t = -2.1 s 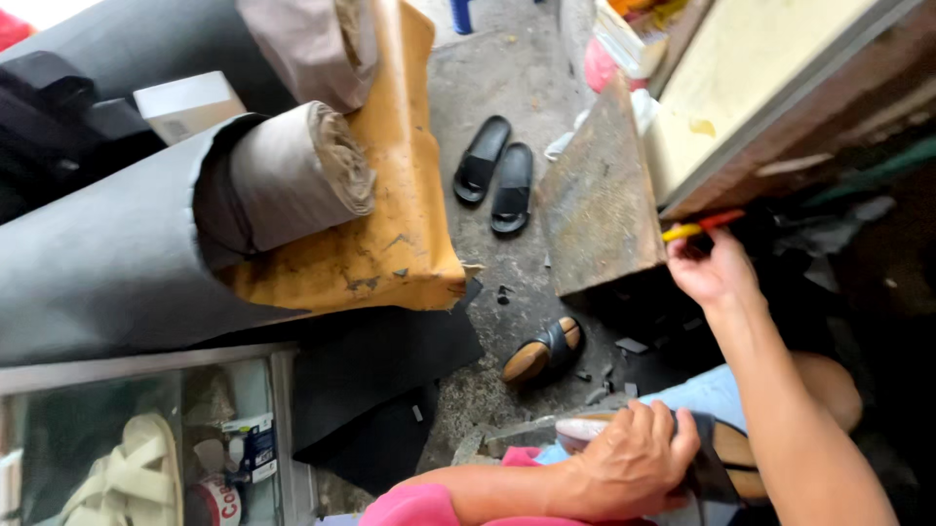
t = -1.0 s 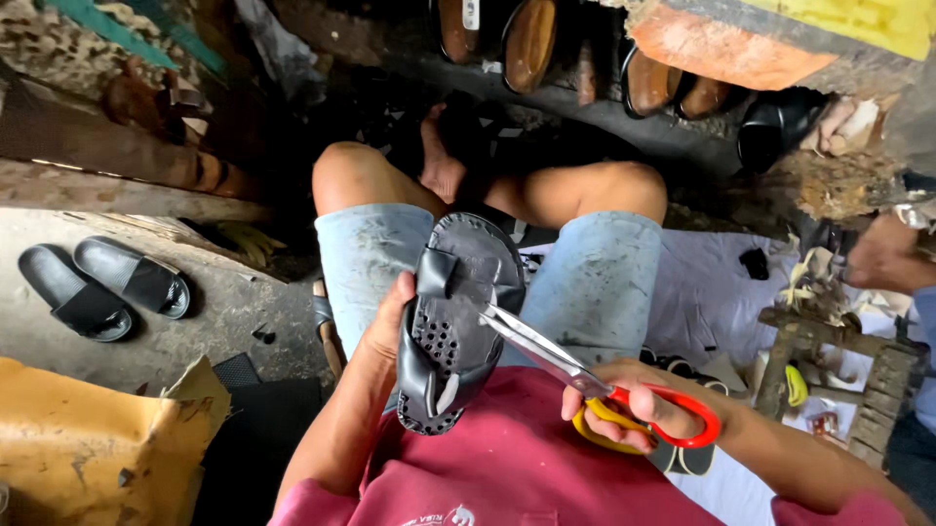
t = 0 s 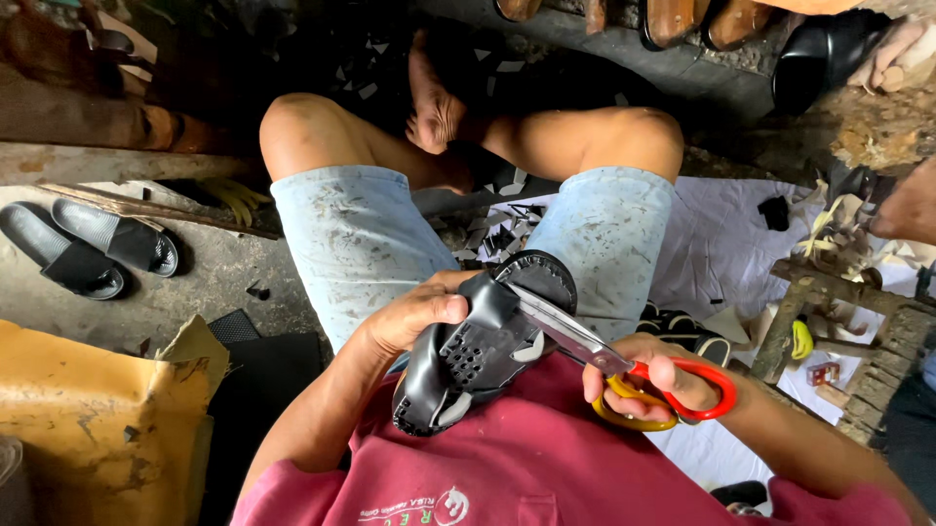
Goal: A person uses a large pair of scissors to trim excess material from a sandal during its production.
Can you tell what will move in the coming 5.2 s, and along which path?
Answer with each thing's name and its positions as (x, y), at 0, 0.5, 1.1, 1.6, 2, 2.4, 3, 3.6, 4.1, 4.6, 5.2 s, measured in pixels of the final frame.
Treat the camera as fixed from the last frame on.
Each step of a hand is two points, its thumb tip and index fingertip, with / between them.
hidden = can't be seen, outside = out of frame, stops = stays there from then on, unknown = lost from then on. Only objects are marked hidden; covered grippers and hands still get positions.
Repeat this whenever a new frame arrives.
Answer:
large scissors with red and yellow handles: (620, 365) (614, 334) (611, 326) (600, 320) (609, 352) (620, 398) (616, 399) (600, 404) (600, 394) (592, 381) (627, 380)
black cross-strap sandal with perforated sole: (483, 343) (481, 318) (488, 323) (487, 319) (481, 286) (492, 252) (499, 270) (500, 278) (499, 279) (499, 267) (485, 256)
left hand: (464, 310)/(511, 300) (472, 253)/(504, 283) (491, 248)/(514, 288) (482, 240)/(496, 286) (465, 210)/(503, 249) (432, 198)/(506, 195) (422, 240)/(441, 267) (431, 241)/(484, 226) (425, 243)/(490, 221) (447, 233)/(503, 221) (445, 221)/(489, 209)
right hand: (662, 365)/(592, 402) (591, 396)/(604, 325) (583, 361)/(615, 298) (575, 352)/(617, 300) (602, 390)/(595, 373) (670, 389)/(610, 440) (654, 380)/(600, 445) (643, 392)/(597, 452) (638, 367)/(592, 441) (626, 355)/(587, 432) (592, 434)/(645, 358)

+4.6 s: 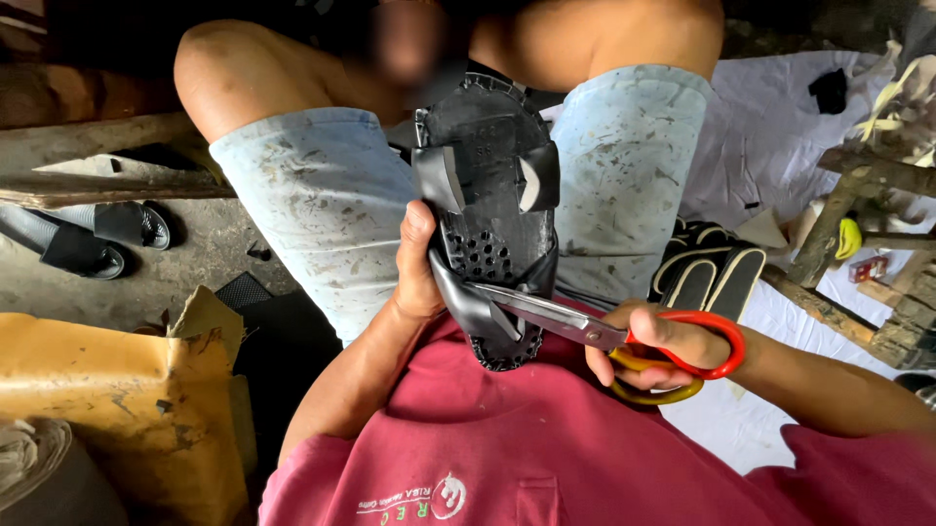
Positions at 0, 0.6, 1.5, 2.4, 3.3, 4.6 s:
large scissors with red and yellow handles: (611, 338) (653, 326) (629, 311) (636, 316) (661, 379) (687, 279)
black cross-strap sandal with perforated sole: (488, 222) (474, 203) (482, 197) (479, 195) (492, 256) (493, 213)
left hand: (417, 188)/(488, 161) (417, 168)/(474, 141) (432, 161)/(486, 144) (439, 164)/(477, 152) (426, 261)/(482, 211) (476, 270)/(493, 206)
right hand: (651, 309)/(607, 390) (613, 387)/(673, 301) (593, 373)/(643, 286) (607, 333)/(663, 304) (743, 409)/(650, 424) (633, 312)/(640, 264)

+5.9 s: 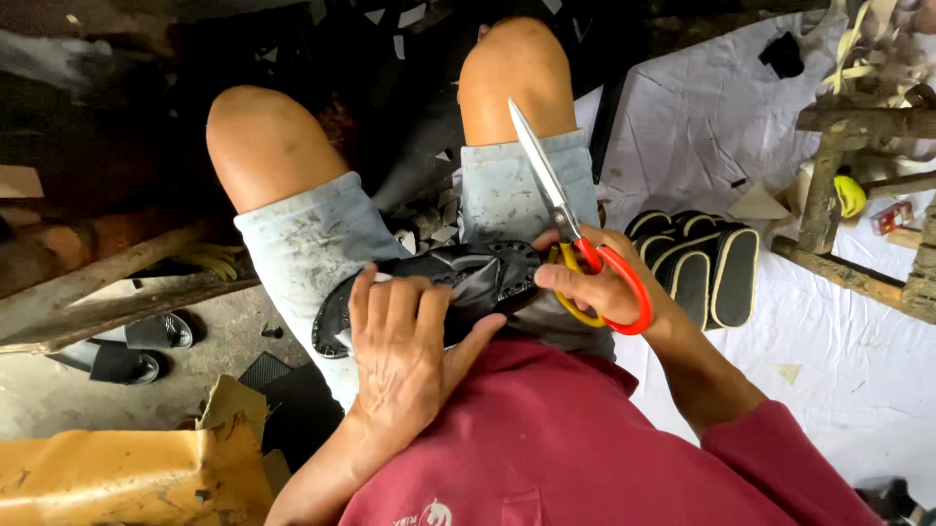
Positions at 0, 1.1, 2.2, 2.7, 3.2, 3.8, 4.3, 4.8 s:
large scissors with red and yellow handles: (573, 237) (574, 305) (505, 291) (511, 280) (525, 289) (642, 319) (615, 310) (605, 309)
black cross-strap sandal with perforated sole: (436, 289) (431, 302) (414, 306) (412, 297) (419, 297) (421, 289) stops
left hand: (498, 315)/(457, 298) (509, 340)/(496, 326) (477, 346)/(465, 348) (455, 372)/(474, 345) (464, 351)/(472, 338) (479, 338)/(490, 317) (471, 342)/(494, 318) (470, 346)/(496, 313)
right hand: (531, 282)/(537, 260) (537, 311)/(548, 263) (506, 316)/(494, 277) (506, 309)/(493, 266) (515, 315)/(509, 274) (642, 384)/(647, 297) (628, 371)/(613, 283) (615, 367)/(604, 283)

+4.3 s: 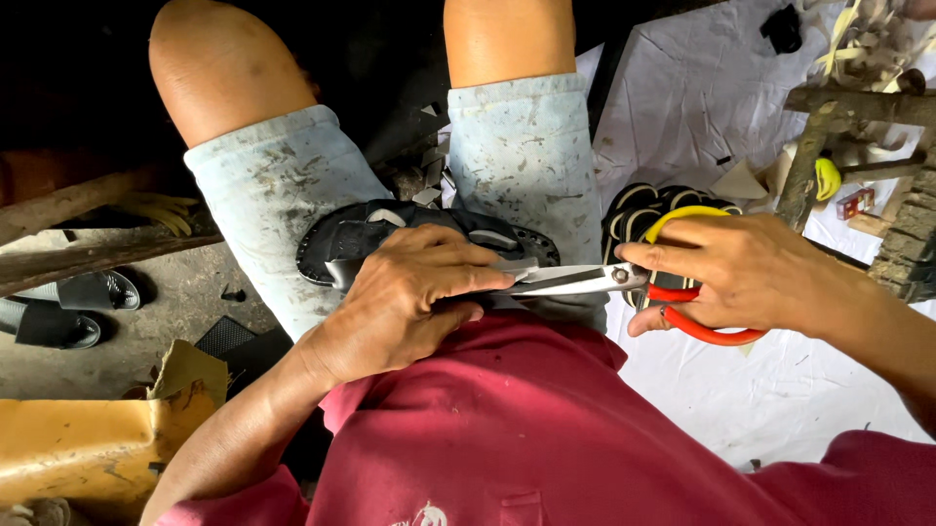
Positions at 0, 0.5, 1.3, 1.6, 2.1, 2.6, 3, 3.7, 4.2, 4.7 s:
large scissors with red and yellow handles: (629, 278) (618, 276) (624, 280) (616, 280) (610, 283) (592, 280) (624, 276) (591, 280) (582, 265) (581, 275)
black cross-strap sandal with perforated sole: (427, 245) (424, 246) (422, 250) (421, 250) (423, 249) (423, 249) (417, 257) (426, 257) (427, 261) (439, 206)
grey-backed strap offcut: hidden hidden (529, 268) (532, 270) (534, 267) (528, 267) (454, 113) (349, 53) stops
left hand: (479, 307)/(510, 280) (477, 312)/(511, 275) (490, 264)/(493, 254) (489, 268)/(494, 258) (491, 264)/(492, 254) (489, 262)/(493, 252) (458, 242)/(445, 184) (512, 299)/(509, 296) (320, 290)/(317, 234) (424, 152)/(344, 84)
right hand: (638, 341)/(629, 248) (625, 337)/(620, 248) (637, 346)/(624, 251) (630, 350)/(614, 261) (617, 345)/(621, 259) (593, 339)/(595, 251) (618, 343)/(629, 254) (566, 326)/(574, 266) (560, 291)/(572, 253) (549, 300)/(573, 250)

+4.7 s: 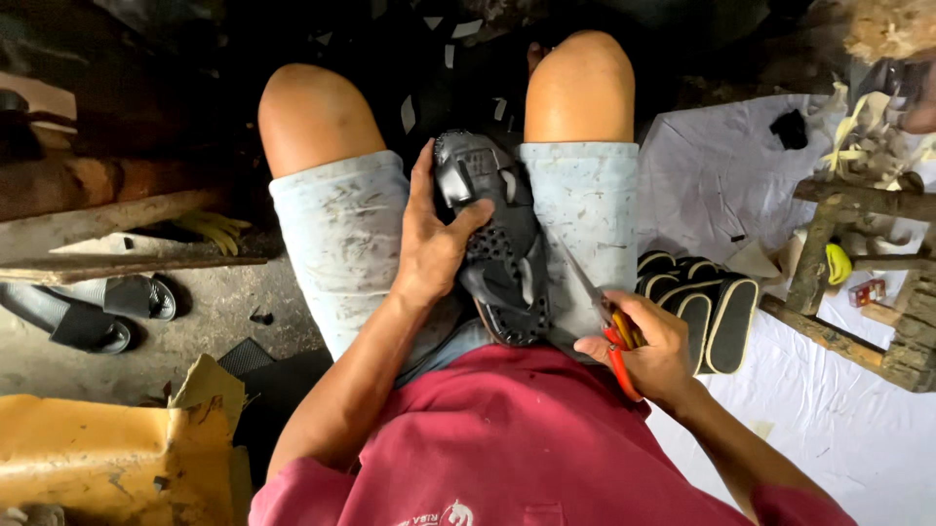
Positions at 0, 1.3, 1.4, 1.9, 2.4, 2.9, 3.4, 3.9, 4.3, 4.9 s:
large scissors with red and yellow handles: (608, 319) (588, 292) (589, 295) (690, 343) (701, 383) (692, 379) (681, 372) (675, 367) (676, 369) (675, 375)
black cross-strap sandal with perforated sole: (491, 238) (496, 303) (499, 304) (512, 283) (526, 276) (518, 276) (509, 275) (503, 273) (497, 278) (496, 284)
grey-backed strap offcut: hidden hidden hidden hidden hidden hidden hidden (560, 328) (548, 332) (524, 353)
left hand: (485, 192)/(423, 132) (557, 258)/(550, 263) (558, 255)/(550, 258) (571, 302)/(571, 304) (563, 313)/(560, 323) (551, 317)/(556, 327) (547, 317)/(552, 328) (543, 328)/(546, 333) (529, 331)/(540, 334) (516, 372)/(523, 369)
right hand: (577, 339)/(602, 295) (566, 310)/(599, 274) (567, 312)/(598, 275) (727, 366)/(657, 342) (766, 413)/(671, 405) (743, 396)/(665, 412) (706, 406)/(670, 396) (687, 414)/(684, 394) (688, 417)/(669, 387) (669, 424)/(710, 386)

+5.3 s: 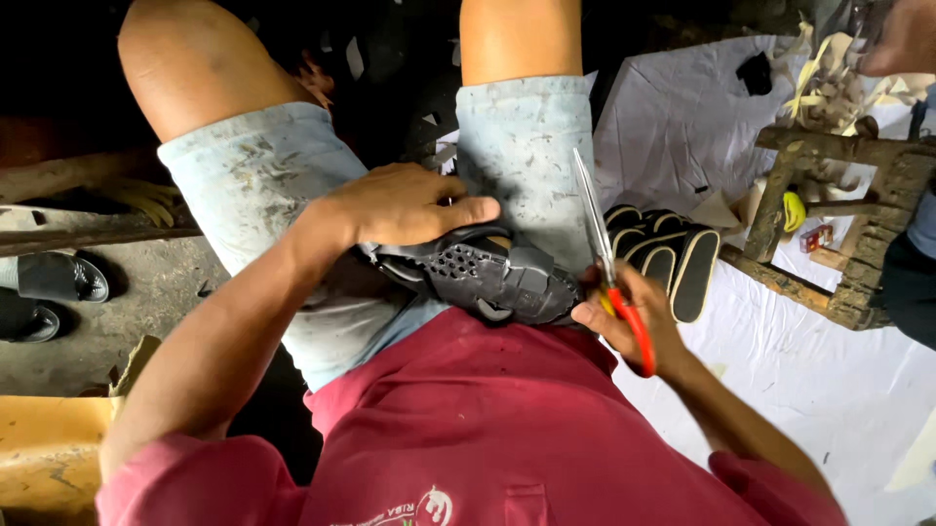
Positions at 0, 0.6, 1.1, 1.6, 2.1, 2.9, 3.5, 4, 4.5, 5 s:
large scissors with red and yellow handles: (611, 286) (647, 247) (579, 231) (596, 241) (621, 326) (634, 344) (631, 341) (620, 338) (617, 330) (619, 326)
black cross-strap sandal with perforated sole: (475, 269) (512, 246) (435, 116) (450, 288) (426, 299) (435, 304) (441, 304) (439, 309) stops
left hand: (492, 174)/(454, 221) (492, 195)/(522, 191) (360, 99)/(448, 93) (384, 189)/(458, 224) (422, 250)/(484, 195) (421, 270)/(492, 209) (426, 277)/(495, 210) (428, 285)/(496, 215) (427, 296)/(498, 215) (439, 295)/(500, 216)
right hand: (578, 322)/(586, 292) (643, 251)/(604, 257) (580, 258)/(548, 233) (565, 275)/(575, 220) (702, 347)/(580, 336) (698, 340)/(601, 377) (703, 343)/(598, 375) (679, 335)/(607, 377) (682, 342)/(601, 372) (671, 337)/(604, 368)

